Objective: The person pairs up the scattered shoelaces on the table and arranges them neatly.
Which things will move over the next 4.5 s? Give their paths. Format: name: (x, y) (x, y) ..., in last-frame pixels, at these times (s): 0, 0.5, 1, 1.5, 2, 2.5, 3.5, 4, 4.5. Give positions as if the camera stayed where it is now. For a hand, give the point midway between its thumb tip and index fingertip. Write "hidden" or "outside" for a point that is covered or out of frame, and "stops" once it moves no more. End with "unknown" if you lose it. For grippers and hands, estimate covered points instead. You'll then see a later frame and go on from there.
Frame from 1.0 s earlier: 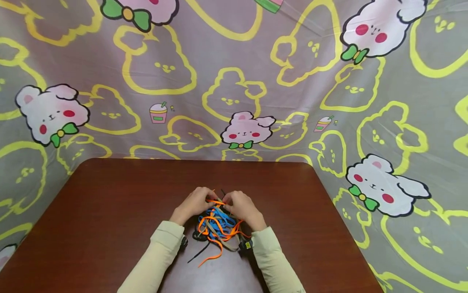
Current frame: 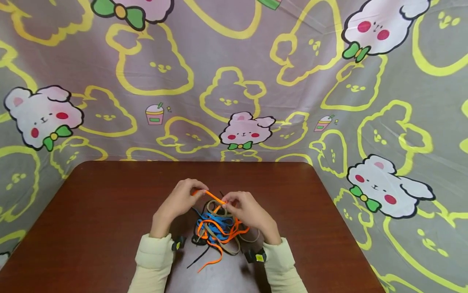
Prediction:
orange shoelace: (222, 203) (230, 204) (231, 203) (233, 207) (230, 198) (223, 189) (201, 172) (197, 171) (203, 173)
left hand: (207, 192) (189, 178) (172, 170) (161, 166) (145, 163) (136, 165) (103, 159) (96, 158) (105, 166)
right hand: (222, 206) (227, 208) (233, 211) (243, 218) (246, 209) (255, 204) (278, 184) (287, 179) (291, 179)

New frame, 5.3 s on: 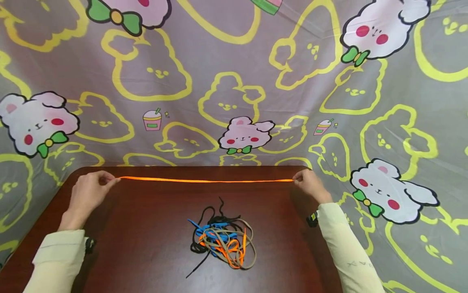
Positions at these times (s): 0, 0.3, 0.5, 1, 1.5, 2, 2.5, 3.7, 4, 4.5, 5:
orange shoelace: (230, 251) (230, 251) (230, 251) (230, 251) (230, 251) (230, 251) (230, 251) (228, 248) (226, 243) (220, 242) (219, 245)
left hand: (113, 182) (119, 179) (125, 181) (131, 178) (135, 179) (132, 178) (150, 175) (213, 204) (220, 205) (222, 212) (222, 211)
right hand: (294, 182) (293, 183) (292, 182) (293, 180) (291, 180) (289, 173) (255, 204) (224, 222) (221, 213) (225, 204) (234, 205)

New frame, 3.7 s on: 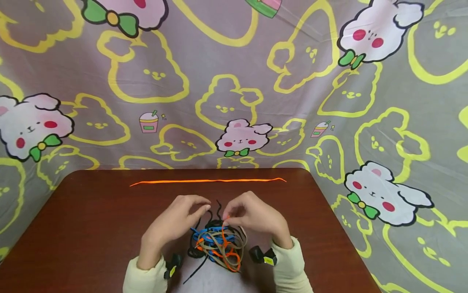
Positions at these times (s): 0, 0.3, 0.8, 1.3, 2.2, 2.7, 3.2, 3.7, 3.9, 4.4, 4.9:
orange shoelace: (227, 252) (224, 248) (217, 246) (216, 249) (205, 250) (203, 250) (205, 240) (202, 235) (200, 230) (197, 226) (201, 208)
left hand: (211, 207) (218, 208) (221, 215) (220, 214) (228, 212) (225, 214) (219, 214) (211, 212) (208, 209) (206, 213) (202, 214)
right hand: (222, 225) (219, 216) (223, 207) (232, 207) (230, 211) (225, 214) (239, 204) (258, 192) (265, 187) (280, 176) (296, 172)

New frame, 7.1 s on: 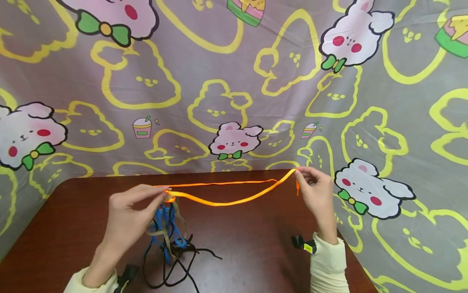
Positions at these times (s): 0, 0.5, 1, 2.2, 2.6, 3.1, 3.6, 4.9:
orange shoelace: (208, 203) (211, 212) (225, 211) (216, 181) (208, 207) (214, 187) (228, 198) (219, 201)
tangle of blue, tan and black shoelaces: (168, 238) (172, 240) (176, 241) (168, 245) (167, 251) (168, 252) (169, 252) (159, 244)
right hand: (296, 171) (296, 172) (290, 174) (283, 181) (281, 180) (308, 170) (330, 163) (303, 170)

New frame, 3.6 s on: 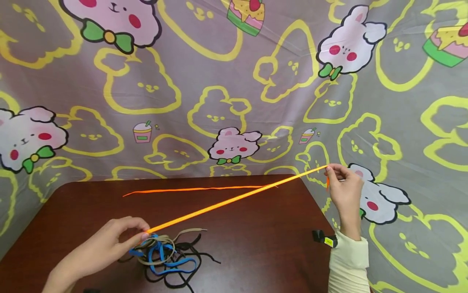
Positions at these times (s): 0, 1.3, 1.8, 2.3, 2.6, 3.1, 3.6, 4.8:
orange shoelace: (227, 202) (218, 205) (217, 203) (218, 212) (222, 217) (226, 225) stops
tangle of blue, tan and black shoelaces: (167, 256) (158, 247) (158, 255) (161, 255) (162, 255) (167, 255) stops
left hand: (149, 236) (149, 188) (149, 192) (155, 204) (161, 215) (168, 212) (170, 218) (164, 209)
right hand: (327, 167) (301, 174) (298, 177) (296, 179) stops

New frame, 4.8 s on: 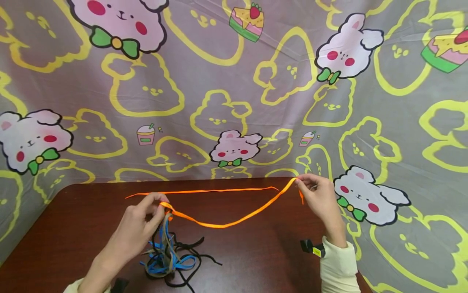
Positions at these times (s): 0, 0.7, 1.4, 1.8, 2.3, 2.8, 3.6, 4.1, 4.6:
orange shoelace: (228, 225) (231, 219) (238, 218) (241, 220) (237, 206) (232, 201) (224, 198) (216, 196) (211, 200)
left hand: (166, 208) (157, 205) (235, 221) (233, 232) (210, 228) (192, 222) (159, 212) (134, 204) (124, 210)
right hand: (295, 182) (301, 181) (289, 170) (296, 170) (302, 174) (301, 178) (304, 181) (302, 183) (297, 192)

